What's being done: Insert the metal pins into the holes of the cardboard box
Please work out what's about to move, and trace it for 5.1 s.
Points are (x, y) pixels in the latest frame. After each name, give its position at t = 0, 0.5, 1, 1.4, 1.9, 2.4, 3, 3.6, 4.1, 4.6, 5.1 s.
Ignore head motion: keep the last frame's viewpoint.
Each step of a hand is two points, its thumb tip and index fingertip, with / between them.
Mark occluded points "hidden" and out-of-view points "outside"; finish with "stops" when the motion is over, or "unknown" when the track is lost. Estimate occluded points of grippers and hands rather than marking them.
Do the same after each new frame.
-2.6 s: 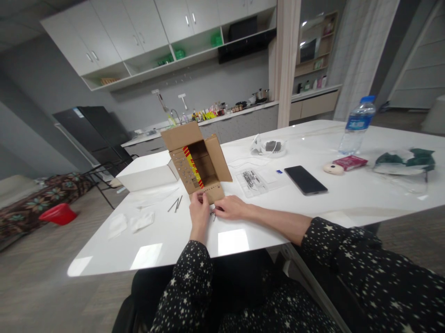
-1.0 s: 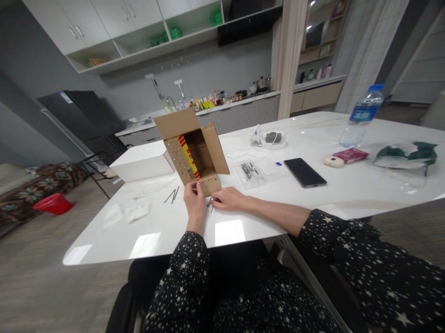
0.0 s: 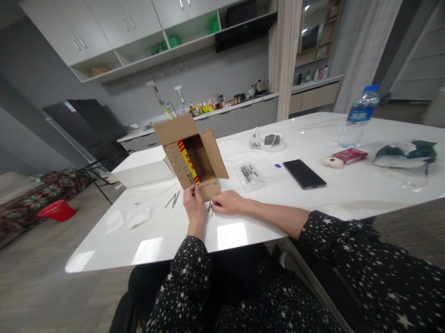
thin metal pin: (193, 191) (193, 191) (194, 192) (192, 193) (183, 197) (186, 197) (190, 197) hidden hidden hidden hidden
left hand: (196, 188)/(198, 187) (198, 187)/(198, 189) (198, 188)/(199, 188) (195, 188)/(197, 188) (185, 190)/(188, 190) (188, 191)/(191, 190) (192, 193)/(193, 190) (210, 195)/(208, 199) (211, 196)/(209, 201) (209, 195)/(208, 196) (208, 193)/(203, 201)
right hand: (212, 206)/(217, 207) (212, 206)/(217, 208) (212, 203)/(209, 195) (213, 202)/(214, 198) (212, 203)/(211, 197) (212, 205)/(210, 202) (211, 206)/(211, 203) (215, 201)/(215, 200) stops

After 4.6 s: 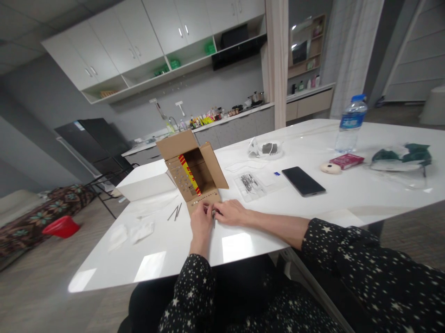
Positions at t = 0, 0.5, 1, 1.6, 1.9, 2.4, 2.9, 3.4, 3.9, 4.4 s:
thin metal pin: hidden hidden hidden (211, 209) (211, 208) (210, 205) (206, 204) (199, 204) stops
left hand: (211, 206)/(210, 207) (209, 204)/(206, 213) (209, 206)/(210, 205) (207, 210)/(210, 204) (209, 208)/(211, 206) (211, 205)/(212, 202) (207, 205)/(209, 202) (200, 204)/(201, 202) stops
right hand: (215, 213)/(216, 211) (216, 213)/(216, 211) (216, 213)/(216, 211) (216, 213)/(214, 210) (216, 212)/(217, 210) (212, 205)/(216, 204) (213, 210)/(209, 200) (213, 213)/(210, 207) stops

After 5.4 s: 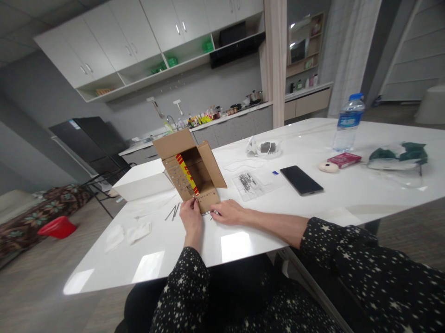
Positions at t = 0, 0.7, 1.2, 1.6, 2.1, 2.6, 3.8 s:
left hand: (196, 200)/(197, 199) (197, 202)/(199, 203) (197, 200)/(199, 202) (195, 200)/(197, 197) (196, 199)/(195, 195) (198, 201)/(196, 196) (209, 207)/(211, 207)

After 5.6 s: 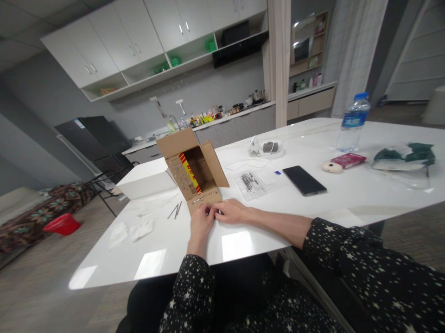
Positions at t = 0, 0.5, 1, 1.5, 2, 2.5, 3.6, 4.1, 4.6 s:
thin metal pin: hidden hidden hidden hidden (208, 213) (207, 214) (199, 212) (200, 214) (202, 215)
left hand: (213, 208)/(213, 211) (213, 209)/(213, 211) (212, 209)/(213, 211) (212, 209)/(214, 211) (212, 210)/(215, 210) (212, 212)/(211, 213) (204, 207)/(204, 206) (206, 207)/(207, 206) (208, 208)/(209, 206)

